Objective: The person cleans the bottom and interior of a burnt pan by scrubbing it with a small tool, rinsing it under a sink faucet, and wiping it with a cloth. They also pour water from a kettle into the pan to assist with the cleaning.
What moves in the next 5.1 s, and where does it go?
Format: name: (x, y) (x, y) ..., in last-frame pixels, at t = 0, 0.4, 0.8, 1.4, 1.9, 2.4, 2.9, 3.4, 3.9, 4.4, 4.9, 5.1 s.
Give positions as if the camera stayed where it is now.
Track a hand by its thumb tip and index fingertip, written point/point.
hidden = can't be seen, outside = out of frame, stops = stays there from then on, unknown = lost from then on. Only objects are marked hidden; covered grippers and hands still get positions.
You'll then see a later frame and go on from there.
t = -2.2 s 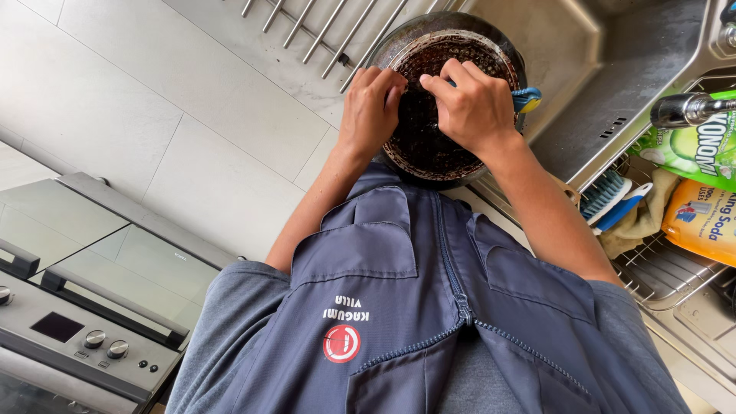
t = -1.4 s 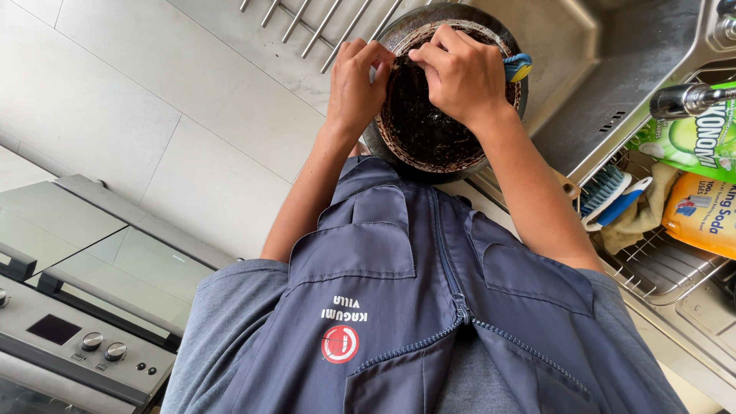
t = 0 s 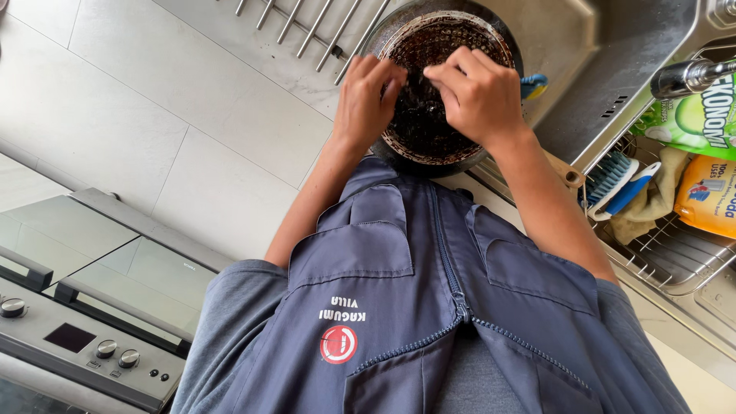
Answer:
blue and yellow utility knife: (523, 85) (520, 68) (519, 79) (521, 104) (518, 82) (512, 70) (522, 101) (508, 64) (507, 71) (510, 81) (522, 99) (506, 76)
left hand: (395, 81)/(398, 78) (398, 57)/(397, 52) (396, 71)/(398, 68) (402, 94)/(406, 91) (392, 69)/(396, 66) (388, 67)/(390, 65) (403, 100)/(406, 99) (383, 68)/(385, 66) (388, 76)/(389, 74) (395, 82)/(391, 84) (399, 98)/(400, 95) (382, 77)/(383, 71)
right hand: (433, 79)/(429, 74) (432, 54)/(429, 51) (434, 67)/(429, 64) (439, 94)/(433, 91) (428, 65)/(431, 66) (423, 64)/(421, 63) (440, 98)/(434, 97) (417, 59)/(421, 58) (421, 69)/(423, 69) (425, 78)/(426, 78) (434, 90)/(437, 91) (416, 71)/(419, 70)

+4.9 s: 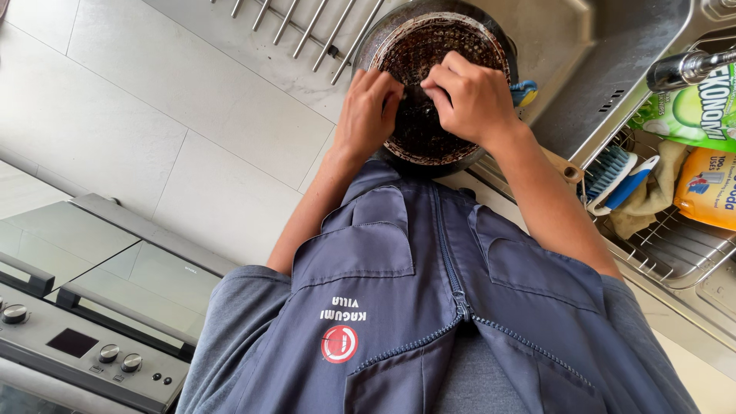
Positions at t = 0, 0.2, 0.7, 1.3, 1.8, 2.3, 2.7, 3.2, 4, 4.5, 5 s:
blue and yellow utility knife: (515, 93) (498, 71) (487, 57) (492, 67) (510, 93) (488, 69) (482, 64) (490, 70) (541, 128) (598, 130) (618, 123)
left hand: (393, 96)/(394, 92) (375, 75)/(376, 69) (368, 73)/(368, 67) (374, 89)/(374, 88) (397, 119)/(397, 119) (371, 85)/(371, 78) (366, 87)/(367, 82) (376, 106)/(379, 102) (441, 98)/(445, 90) (563, 118)/(595, 100) (563, 89)/(584, 81)
right hand: (428, 87)/(431, 87) (409, 68)/(413, 67) (400, 64)/(401, 62) (407, 80)/(409, 78) (428, 109)/(429, 108) (400, 78)/(402, 74) (392, 74)/(400, 73) (405, 93)/(409, 92) (477, 107)/(480, 102) (588, 118)/(605, 109) (610, 116)/(632, 102)

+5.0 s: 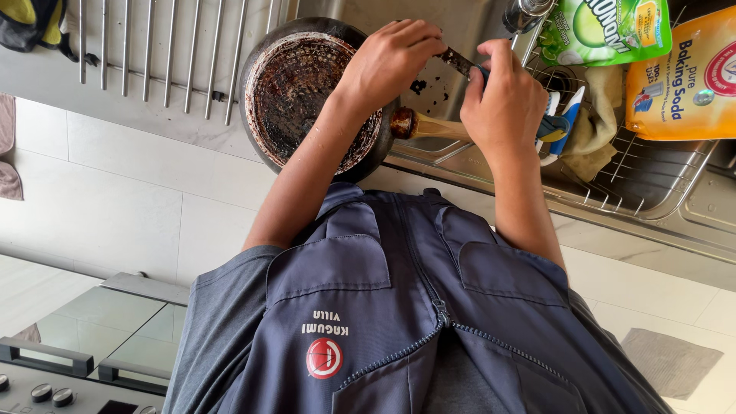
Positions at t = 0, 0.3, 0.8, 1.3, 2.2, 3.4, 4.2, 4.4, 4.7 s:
blue and yellow utility knife: (483, 76) (493, 79) (478, 85) (480, 98) (426, 135) (408, 155) (354, 146) (383, 133) (445, 107)
left hand: (424, 60)/(437, 46) (431, 48)/(429, 40) (437, 63)/(437, 43) (380, 84)/(385, 67) (248, 154)/(247, 142) (279, 124)/(280, 110) (291, 119)/(294, 105) (293, 114)/(296, 102) (300, 110)/(302, 98)
right hand: (475, 71)/(485, 52) (487, 74)/(499, 55) (467, 86)/(477, 71) (466, 96)/(480, 82) (403, 121)/(411, 126) (393, 155)/(416, 149) (353, 154)/(356, 142) (381, 139)/(386, 130) (442, 108)/(449, 100)

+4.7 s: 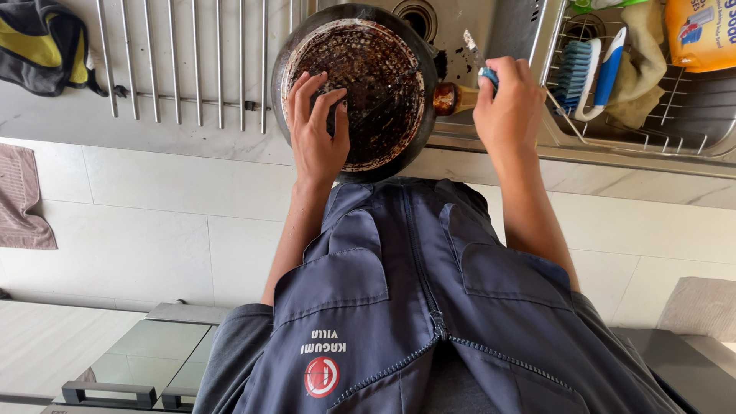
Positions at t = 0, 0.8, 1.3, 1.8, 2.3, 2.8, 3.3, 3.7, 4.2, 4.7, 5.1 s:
blue and yellow utility knife: (488, 76) (478, 75) (503, 78) (459, 75) (476, 88) (516, 115) (548, 149) (634, 136) (684, 159) outside outside
left hand: (340, 106)/(341, 92) (352, 106)/(353, 92) (343, 105)/(343, 87) (410, 29)/(402, 22) (356, 26)/(356, 14) (332, 84)/(332, 80) (471, 102)/(475, 98) (641, 134)/(647, 128) outside outside (556, 115)/(562, 107)
right hand: (485, 78)/(492, 68) (475, 73)/(484, 61) (474, 74)/(496, 76) (445, 68)/(463, 75) (460, 73)/(478, 82) (503, 112)/(522, 97) (550, 150)/(577, 140) (657, 146)/(688, 126) outside outside (596, 112)/(609, 96)

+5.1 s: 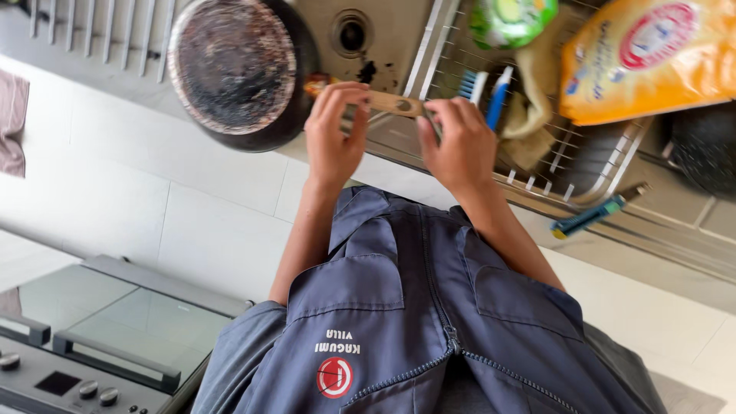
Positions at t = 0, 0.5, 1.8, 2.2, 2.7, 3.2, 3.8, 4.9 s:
burnt frying pan with wooden handle: (244, 71) (245, 56) (354, 37) (358, 38) (355, 32) (346, 33) stops
left hand: (363, 103)/(365, 95) (225, 61)/(193, 33) (326, 60)/(325, 34) (348, 70)/(352, 49) (352, 63)/(353, 37) outside outside (399, 25)/(409, 29)
right hand: (422, 119)/(430, 105) (341, 96)/(343, 79) (353, 107)/(386, 108) (357, 112)/(392, 111) (444, 25)/(440, 19) outside outside (404, 20)/(401, 21)

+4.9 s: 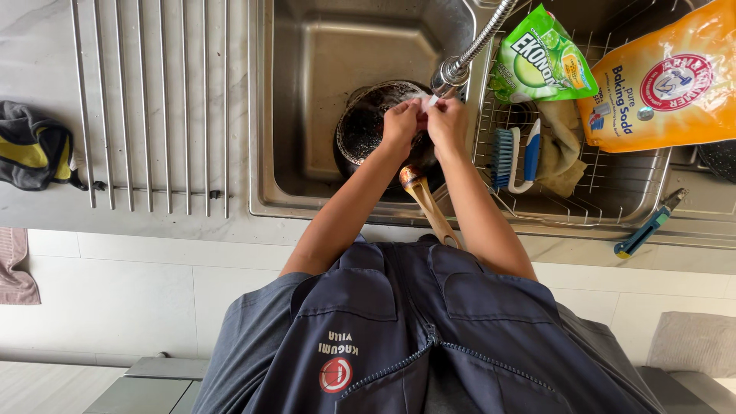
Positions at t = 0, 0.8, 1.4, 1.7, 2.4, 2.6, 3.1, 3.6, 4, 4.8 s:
chrome flexible faucet sprayer: (451, 75) (451, 75) (432, 84) (444, 96) (431, 93) (417, 78) (415, 72) (418, 70) (428, 78) (437, 66)
left hand: (415, 98)/(425, 98) (416, 99)/(424, 97) (395, 124)/(382, 101) (379, 133)/(367, 113) (395, 126)/(374, 106) (385, 118)/(371, 98) (402, 119)/(383, 99) (416, 107)/(406, 82) (391, 105)/(369, 88) (408, 100)/(400, 102)
right hand: (429, 101)/(425, 102) (424, 100)/(415, 99) (430, 63)/(424, 65) (444, 79)/(441, 82) (431, 75)/(429, 80) (418, 63)/(418, 64) (415, 60)/(419, 59) (421, 60)/(427, 56) (424, 71)/(438, 58) (430, 61)/(443, 46)

